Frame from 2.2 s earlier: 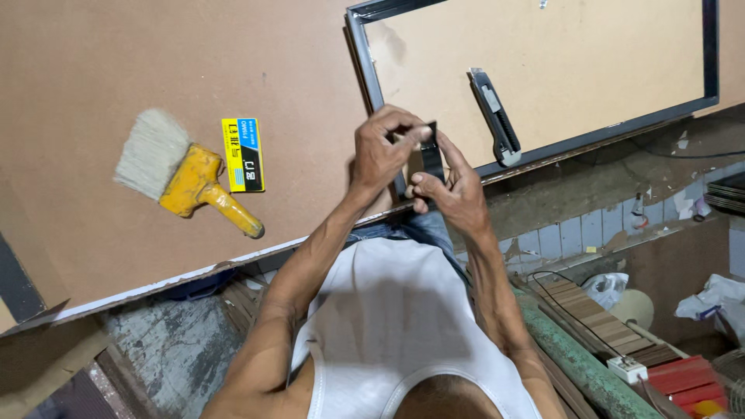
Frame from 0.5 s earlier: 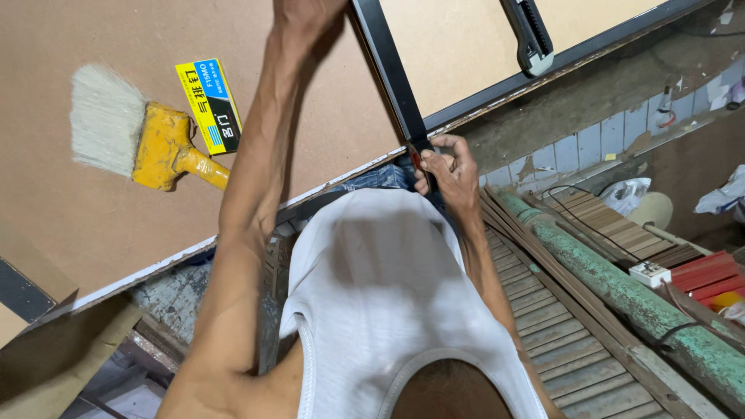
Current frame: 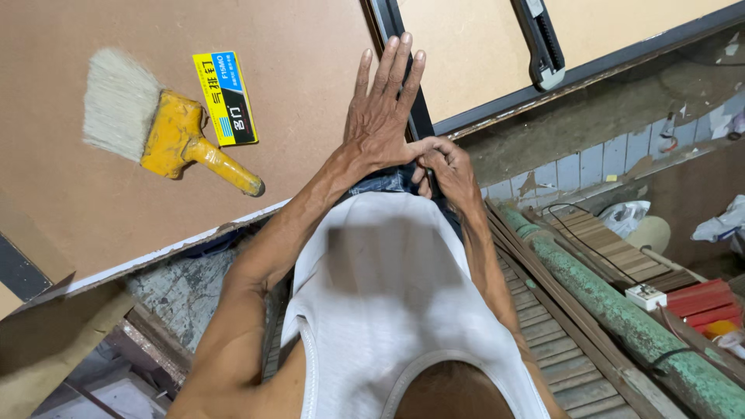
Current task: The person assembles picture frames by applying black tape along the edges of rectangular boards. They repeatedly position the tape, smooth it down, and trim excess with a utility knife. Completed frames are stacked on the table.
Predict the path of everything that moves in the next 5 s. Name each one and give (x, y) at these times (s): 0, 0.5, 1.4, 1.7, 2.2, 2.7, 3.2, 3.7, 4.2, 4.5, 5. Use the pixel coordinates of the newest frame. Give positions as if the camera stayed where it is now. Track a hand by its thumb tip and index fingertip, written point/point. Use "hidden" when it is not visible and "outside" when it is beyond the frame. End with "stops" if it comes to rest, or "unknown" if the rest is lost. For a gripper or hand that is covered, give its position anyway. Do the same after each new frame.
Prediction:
black tape roll: (431, 175) (427, 168) (422, 162) (425, 162) (500, 162) outside outside outside hidden outside outside
black and grey utility knife: (538, 33) (538, 33) (416, 130) (375, 99) (408, 81) outside outside outside outside outside outside
black-edged picture frame: (536, 35) (536, 35) (536, 35) (536, 35) (536, 35) outside outside outside outside stops
left hand: (443, 149)/(418, 49) (418, 42)/outside (396, 146)/(429, 116) (371, 122)/(371, 65) (408, 108)/(370, 25) outside outside outside outside outside outside
right hand: (426, 150)/(417, 153) (420, 148)/(413, 152) (417, 144)/(410, 152) (417, 143)/(411, 151) (493, 159)/(490, 154) outside outside outside unknown

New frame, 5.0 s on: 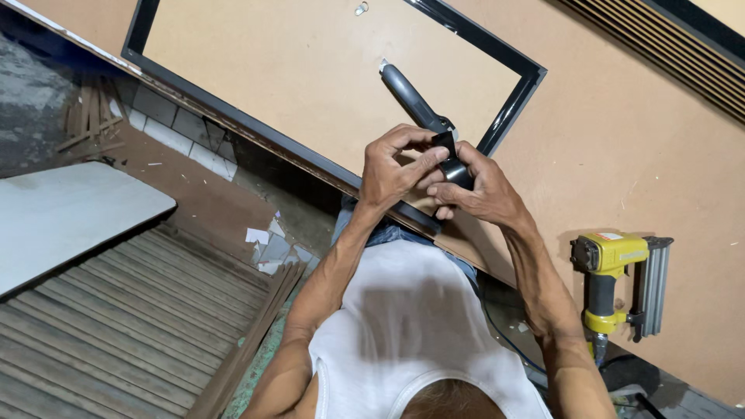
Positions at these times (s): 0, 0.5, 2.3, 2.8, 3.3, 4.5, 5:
black tape roll: (449, 168) (397, 214) (475, 254) (473, 248) (462, 239) (466, 232) (455, 231)
left hand: (437, 150)/(434, 138) (194, 85)/(191, 84) unknown
right hand: (431, 185)/(433, 160) (395, 222)/(396, 173) (472, 252)/(471, 233) (467, 244)/(467, 235) (453, 229)/(454, 223) (460, 221)/(457, 232) (445, 214)/(445, 228)

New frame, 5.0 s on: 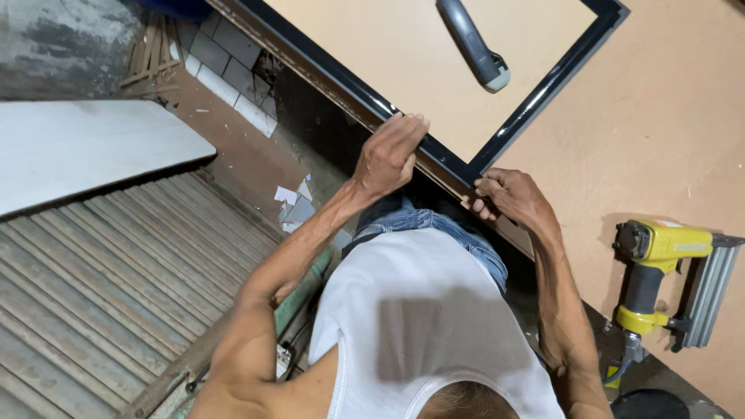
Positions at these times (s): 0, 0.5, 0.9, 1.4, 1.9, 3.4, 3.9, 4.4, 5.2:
black tape roll: (487, 198) (481, 197) (481, 200) (481, 199) (493, 186) outside hidden hidden outside
black and grey utility knife: (471, 41) (476, 69) (454, 211) (445, 214) (277, 38) outside outside outside (412, 44)
black-edged picture frame: (431, 41) (431, 41) (431, 41) (431, 41) (413, 54) outside outside outside outside
left hand: (410, 139)/(423, 110) (495, 66)/(479, 60) (441, 224)/(459, 180) (430, 237)/(456, 191) (279, 34)/(282, 27) outside outside outside (465, 39)/outside
right hand: (479, 178)/(476, 194) (481, 183)/(471, 194) (479, 187)/(473, 200) (483, 190)/(475, 200) (459, 189)/(503, 169) outside outside outside outside

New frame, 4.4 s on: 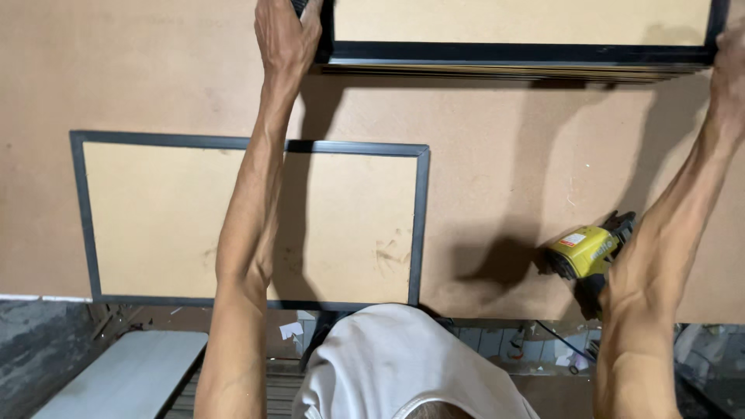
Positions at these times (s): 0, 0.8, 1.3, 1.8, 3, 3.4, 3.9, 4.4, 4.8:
black tape roll: hidden (452, 22) (394, 105) (339, 191) (395, 155) (496, 158) (475, 159) (457, 161) (464, 159)
black and grey utility knife: (299, 7) (303, 242) (317, 247) stops
black-edged picture frame: (518, 14) outside stops
left hand: outside (333, 218)/(318, 198) (333, 216)/(324, 198) (283, 167)/(280, 164) (137, 145)/(122, 137) (141, 158)/(108, 141) (143, 158)/(109, 144) (335, 181)/(331, 145) (441, 162)/(427, 131)
right hand: (713, 26)/(736, 17) (402, 52)/(412, 12) (375, 125)/(384, 96) (326, 210)/(315, 158) (384, 154)/(381, 119) (476, 149)/(483, 147) (458, 155)/(467, 151) (444, 153)/(456, 154) (450, 155)/(458, 152)

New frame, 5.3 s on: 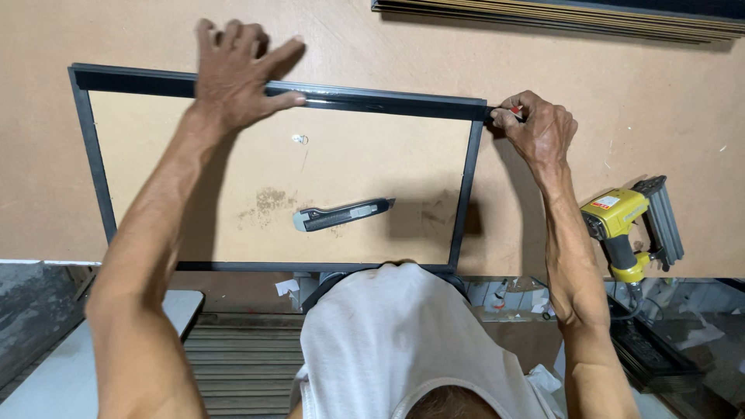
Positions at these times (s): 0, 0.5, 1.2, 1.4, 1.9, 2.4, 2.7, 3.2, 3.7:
black tape roll: (518, 113) (504, 114) (512, 123) (515, 132) (521, 131) (512, 125) (481, 112) (476, 110) (493, 109)
black and grey utility knife: (342, 214) (342, 214) (342, 214) (342, 214) (342, 214) (342, 214) (342, 214) (310, 172) (424, 146)
left hand: (303, 111)/(292, 51) (272, 102)/(269, 68) (371, 96)/(355, 56) (343, 60)/(314, 12) (415, 72)/outside (461, 373)/(484, 382) (358, 229)/(347, 179) (306, 192)/(302, 153) (415, 155)/(422, 118)
right hand: (496, 112)/(508, 108) (487, 115)/(485, 121) (474, 114)/(470, 115) (479, 120)/(472, 125) (484, 115)/(477, 121) (479, 112)/(474, 110) (474, 95)/(467, 96) (448, 106)/(443, 105) (454, 112)/(459, 108)

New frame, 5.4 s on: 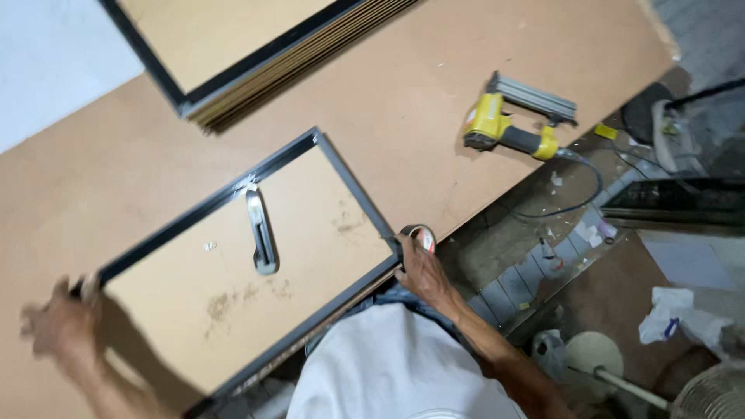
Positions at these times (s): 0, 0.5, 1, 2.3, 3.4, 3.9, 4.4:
black tape roll: (417, 242) (417, 239) (438, 222) (450, 219) (385, 253) (417, 310) (410, 294)
black-edged picture frame with stained backing: (239, 279) (246, 255) (253, 257) stops
right hand: (395, 268)/(400, 234) (398, 253)/(396, 231) (425, 228)/(437, 213) (432, 225)/(440, 202) (376, 255)/(387, 222) (413, 311)/(417, 297) (402, 288)/(407, 282)

